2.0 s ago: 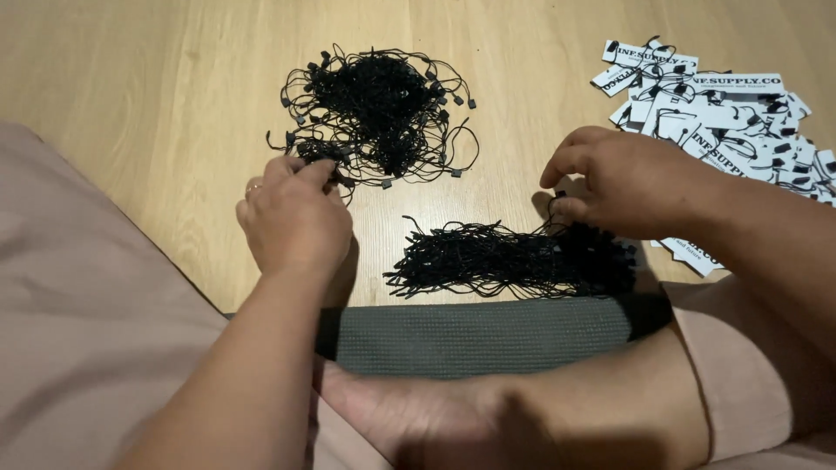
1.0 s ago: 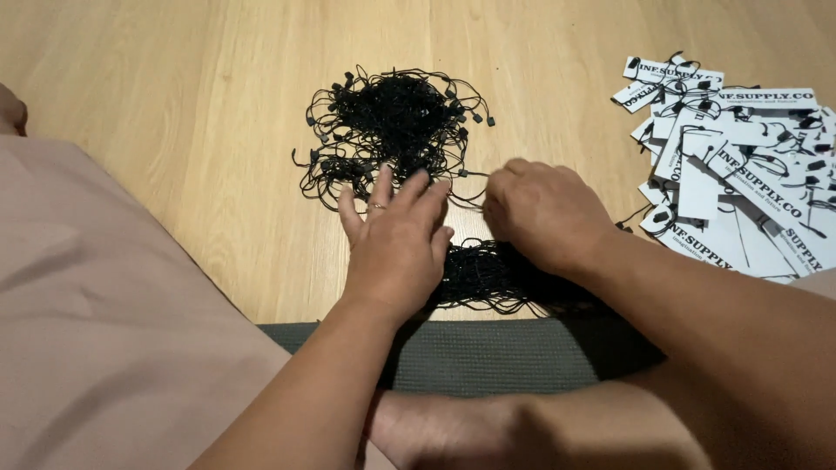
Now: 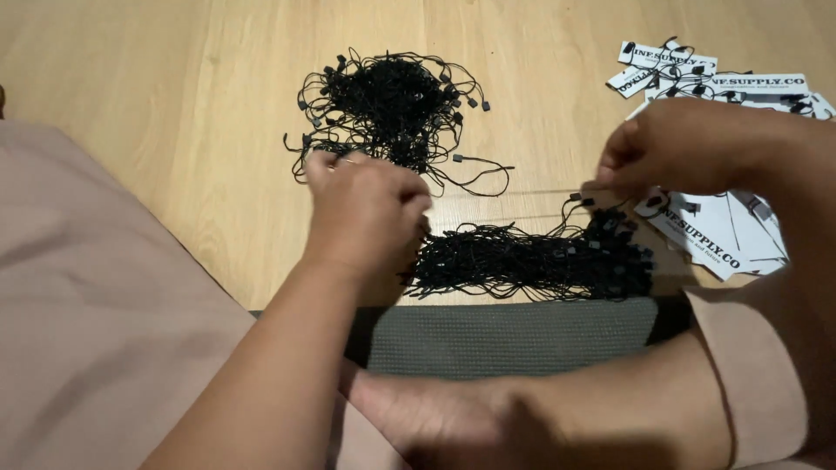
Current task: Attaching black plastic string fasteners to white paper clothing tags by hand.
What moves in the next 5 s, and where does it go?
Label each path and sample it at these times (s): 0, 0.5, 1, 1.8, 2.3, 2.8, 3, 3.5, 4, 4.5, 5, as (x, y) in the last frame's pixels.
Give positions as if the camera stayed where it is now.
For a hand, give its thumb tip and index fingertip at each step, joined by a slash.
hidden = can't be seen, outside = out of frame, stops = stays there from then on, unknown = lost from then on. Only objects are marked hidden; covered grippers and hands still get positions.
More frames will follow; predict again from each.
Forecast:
black string fastener: (506, 193) (525, 220) hidden hidden hidden hidden hidden hidden hidden hidden hidden
black string fastener: (485, 176) (485, 176) (486, 181) (451, 137) (514, 210) (514, 225) hidden hidden hidden hidden hidden
black string fastener: hidden hidden hidden hidden hidden hidden hidden (428, 202) (462, 172) (499, 151) (504, 157)
left hand: (423, 197)/(424, 202) (450, 235)/(439, 236) (462, 221)/(466, 206) (352, 144)/(355, 152) (429, 225)/(431, 219) (447, 227)/(445, 219) (470, 231)/(453, 245) (399, 193)/(395, 206) (460, 169)/(453, 154) (461, 212)/(462, 184) (459, 216)/(463, 195)
right hand: (594, 197)/(619, 203) (596, 201)/(615, 214) (507, 199)/(517, 187) (539, 143)/(537, 140) (608, 196)/(603, 193) (574, 204)/(562, 201) (594, 242)/(576, 249) (543, 185)/(534, 183) (469, 212)/(457, 194) (521, 162)/(510, 155) (540, 160)/(529, 154)

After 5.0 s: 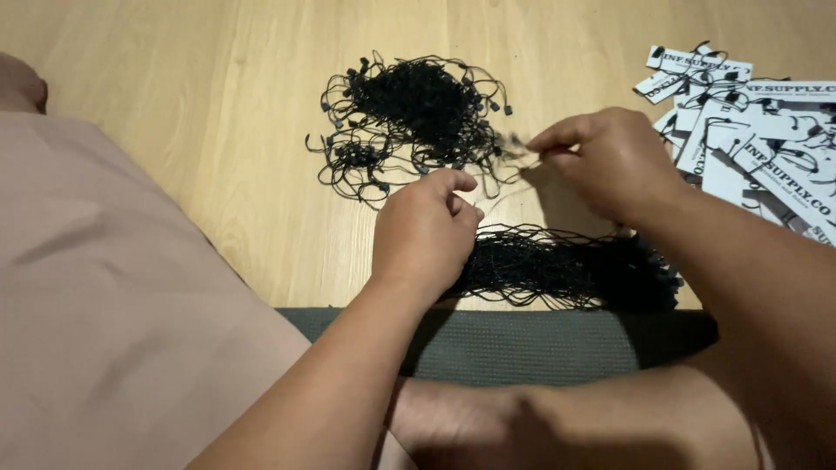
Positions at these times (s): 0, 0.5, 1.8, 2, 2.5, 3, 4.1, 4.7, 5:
black string fastener: (512, 157) (508, 130) (540, 215) stops
black string fastener: hidden (510, 160) (510, 160) (512, 172) (486, 170) (513, 163) (520, 218) hidden hidden
left hand: (467, 216)/(470, 194) (410, 173)/(421, 176) (435, 230)/(436, 232) (456, 232)/(454, 224) (431, 193)/(434, 190) (502, 219)/(490, 141) (439, 225)/(435, 237) (416, 198)/(415, 193) (416, 197)/(414, 202)
right hand: (548, 160)/(537, 154) (595, 99)/(583, 95) (564, 180)/(561, 167) (535, 188)/(537, 182) (527, 184)/(518, 172) (553, 176)/(550, 173) (606, 217)/(601, 219) (590, 209)/(592, 210) (538, 211)/(538, 203)

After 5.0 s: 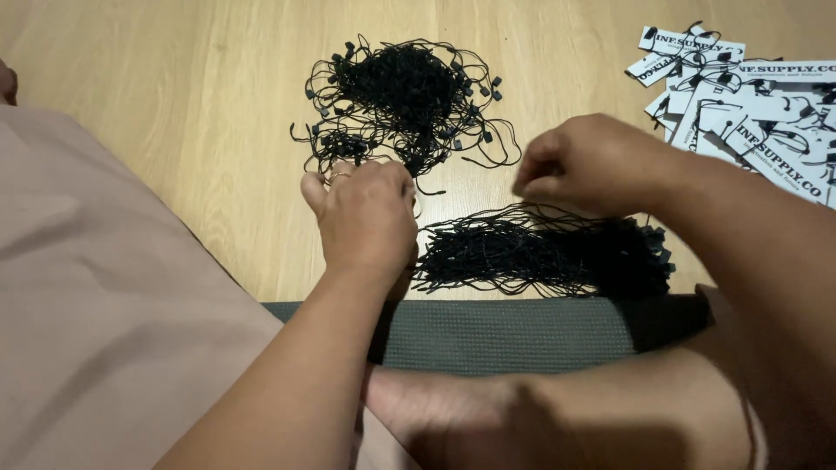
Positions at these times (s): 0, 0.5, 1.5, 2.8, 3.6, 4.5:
black string fastener: hidden hidden hidden (441, 203) (489, 185) (519, 203)
black string fastener: (502, 144) (492, 137) (471, 187) (512, 122) stops
left hand: (406, 191)/(405, 196) (399, 197)/(357, 164) (476, 208)/(476, 168) (427, 205)/(424, 208) (461, 198)/(461, 199) (429, 210)/(423, 212)
right hand: (529, 202)/(529, 194) (504, 185)/(492, 171) (486, 199)/(486, 194) (472, 209)/(458, 204) (521, 181)/(515, 187) (608, 169)/(610, 164)

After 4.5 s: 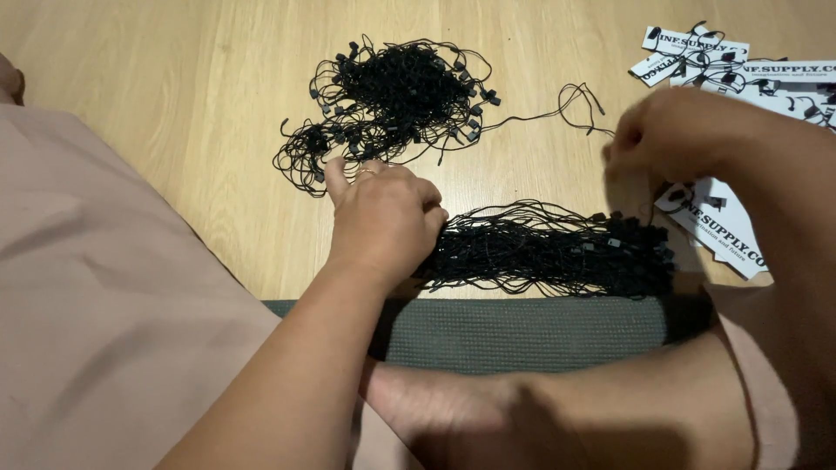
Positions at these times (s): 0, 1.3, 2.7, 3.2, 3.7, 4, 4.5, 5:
black string fastener: (579, 110) (519, 169) (522, 210) hidden hidden hidden hidden hidden
black string fastener: (529, 117) (529, 117) (514, 139) (516, 142) (515, 140) (466, 163) (487, 177) (493, 176)
left hand: (435, 209)/(429, 211) (437, 182)/(444, 193) (446, 207)/(444, 194) (451, 209)/(450, 198) (452, 202)/(452, 195) (461, 158)/(486, 192) (482, 186)/(490, 182) (408, 198)/(402, 210)
right hand: (616, 169)/(618, 164) (608, 163)/(612, 164) (555, 171)/(554, 161) (552, 171)/(554, 174) (548, 171)/(552, 173) (465, 207)/(467, 212) (484, 207)/(471, 198) (590, 167)/(582, 167)

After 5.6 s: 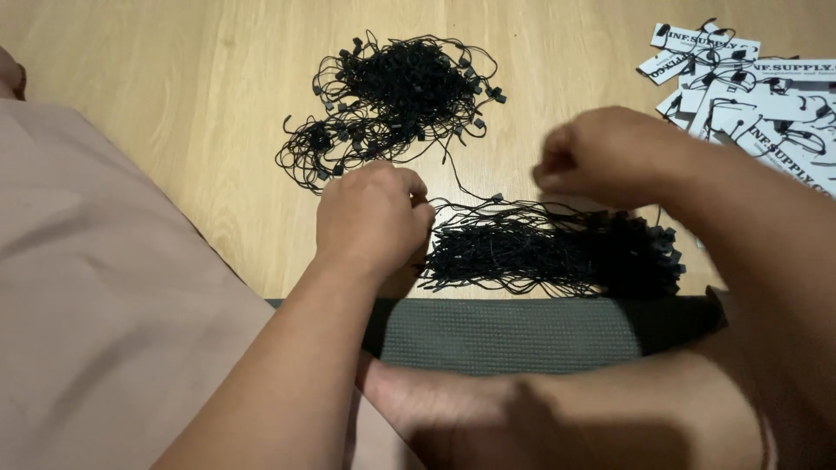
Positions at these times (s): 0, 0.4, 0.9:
black string fastener: (460, 184) (471, 194) (478, 164)
left hand: (419, 209)/(418, 206) (456, 186)/(454, 189) (470, 162)/(466, 163)
right hand: (553, 197)/(556, 186) (490, 190)/(493, 180) (494, 175)/(488, 170)

